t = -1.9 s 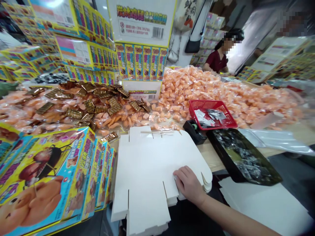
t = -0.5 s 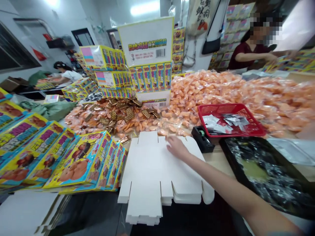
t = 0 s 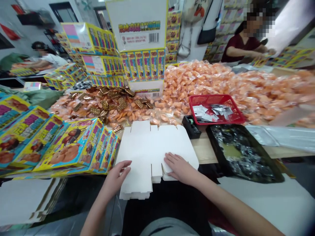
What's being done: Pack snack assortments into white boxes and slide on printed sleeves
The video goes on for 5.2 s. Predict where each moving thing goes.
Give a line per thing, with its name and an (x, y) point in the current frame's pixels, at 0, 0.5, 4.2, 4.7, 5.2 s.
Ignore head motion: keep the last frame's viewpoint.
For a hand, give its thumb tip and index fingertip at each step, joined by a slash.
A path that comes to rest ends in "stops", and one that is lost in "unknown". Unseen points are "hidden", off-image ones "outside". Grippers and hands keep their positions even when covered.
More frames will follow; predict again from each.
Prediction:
folding snack box, white inside with colorful print outside: (150, 154) (147, 153) (172, 159) (176, 152) (177, 147)
left hand: (130, 167)/(131, 163) (122, 173)/(120, 168) (146, 133)/(151, 136) (153, 140)/(150, 138) (152, 137)/(150, 135)
right hand: (169, 172)/(163, 159) (167, 162)/(167, 163) unknown

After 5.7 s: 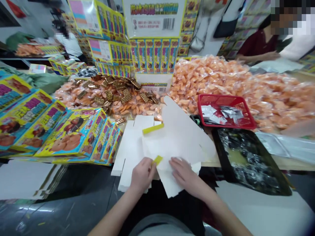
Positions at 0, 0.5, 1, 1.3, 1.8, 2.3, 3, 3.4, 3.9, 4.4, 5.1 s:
folding snack box, white inside with colorful print outside: (172, 146) (174, 140) (171, 137) (172, 136) (173, 142) (155, 138) (161, 129) (161, 134) (158, 137) (157, 137) (163, 132)
wooden stick in clear wrapper: hidden hidden hidden hidden hidden hidden (168, 144) (157, 144) (168, 152) stops
small foil tray: (270, 143) (270, 143) (270, 143) (270, 143) (270, 143) (270, 143) (270, 143) (270, 143) (270, 143) (271, 139) (183, 154)
left hand: (154, 166)/(155, 168) (156, 179)/(160, 161) (154, 155)/(149, 146) (156, 160)/(157, 159) (157, 163)/(155, 163) (159, 165)/(161, 159) (157, 159)/(163, 154) (161, 163)/(165, 162) (163, 164)/(165, 160) (163, 163)/(164, 160) (179, 166)/(184, 159)
right hand: (176, 173)/(170, 168) (180, 147)/(174, 156) (178, 152)/(178, 148) (167, 175)/(165, 179) (162, 162)/(162, 162) (197, 111)/(194, 106) (186, 158)/(183, 151) (163, 154)/(163, 156) (260, 150)/(255, 153) (266, 142)/(264, 145) (199, 159)/(192, 157)

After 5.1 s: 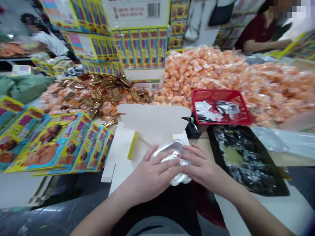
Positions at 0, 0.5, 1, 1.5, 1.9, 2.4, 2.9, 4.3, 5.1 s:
folding snack box, white inside with colorful print outside: (154, 134) (154, 134) (154, 134) (154, 134) (154, 134) (154, 134) (154, 134) (152, 142) (157, 143)
small foil tray: (172, 161) (141, 147) (141, 145) (142, 146) (141, 145) (141, 146) (144, 145) (142, 149) (142, 149)
small seasoning sachets: hidden hidden hidden (223, 117) (229, 116) (162, 149) stops
small black sauce packet: hidden hidden hidden hidden hidden hidden (228, 142) (161, 156) (161, 156)
left hand: (167, 175)/(172, 167) (155, 164)/(149, 156) (153, 164)/(148, 153) (150, 162)/(148, 153) (152, 161)/(149, 152) (152, 162)/(149, 154) (155, 163)/(154, 155) (127, 137)/(130, 135) (109, 92)/(110, 91)
right hand: (190, 165)/(183, 162) (173, 158)/(167, 151) (213, 121)/(212, 118) (219, 113)/(221, 114) (222, 115)/(224, 120) (160, 145)/(161, 144) (223, 142)/(224, 142) (185, 118)/(186, 116) (189, 121)/(190, 122)

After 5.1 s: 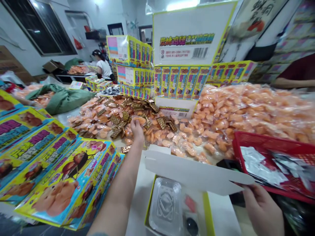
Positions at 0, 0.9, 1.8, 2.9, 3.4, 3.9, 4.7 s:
small foil tray: (166, 206) (166, 206) (169, 208) (171, 211) (173, 212) (175, 214) (172, 208)
gold-brown foil packet: hidden (180, 209) (173, 214) (176, 209) stops
wrapped orange candy: (139, 121) (133, 181) (167, 211) (171, 211) stops
wrapped orange shrimp-shaped candy: hidden hidden hidden hidden (211, 140) (209, 159) (202, 223)
left hand: (139, 119)/(140, 118) (134, 179)/(132, 163) outside/(156, 193) (156, 218)/(161, 197) unknown
right hand: (242, 184)/(240, 182) (186, 217)/(180, 187) (171, 195)/(172, 200) (219, 144)/(213, 137) (208, 141)/(211, 136) unknown

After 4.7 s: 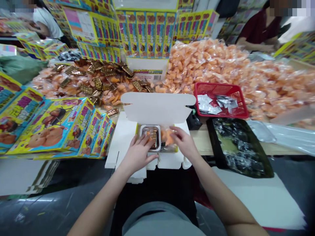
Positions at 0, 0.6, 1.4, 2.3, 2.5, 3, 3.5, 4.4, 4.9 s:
folding snack box, white inside with colorful print outside: (157, 125) (157, 124) (156, 149) (153, 131) (154, 132) (151, 131) (154, 133) (157, 134) (157, 135)
left hand: (157, 155)/(155, 141) (130, 111)/(127, 111) (137, 156)/(140, 140) (141, 134)/(135, 126) (143, 136)/(137, 127) (130, 120)/(131, 121) (130, 128)/(132, 117) (157, 138)/(174, 127) (158, 138)/(173, 127)
right hand: (171, 134)/(169, 128) (187, 115)/(188, 110) (174, 160)/(174, 142) (177, 116)/(174, 116) (177, 116)/(175, 117) (171, 133)/(173, 121) (172, 134)/(175, 122) (201, 117)/(200, 119) (200, 123)/(197, 126)

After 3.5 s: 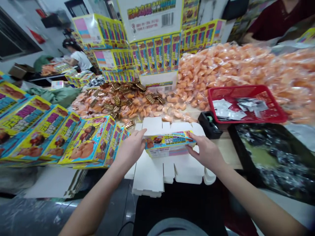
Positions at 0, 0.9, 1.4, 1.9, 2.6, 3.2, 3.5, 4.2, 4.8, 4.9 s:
left hand: (145, 140)/(147, 130) (171, 149)/(188, 138) (173, 150)/(187, 137) (175, 150)/(184, 143) (178, 153)/(188, 144) (188, 149)/(185, 138) (175, 153)/(177, 137) (164, 150)/(166, 135) (154, 157)/(160, 154) (154, 160)/(161, 152)
right hand: (187, 145)/(189, 133) (219, 125)/(218, 127) (219, 131)/(216, 135) unknown

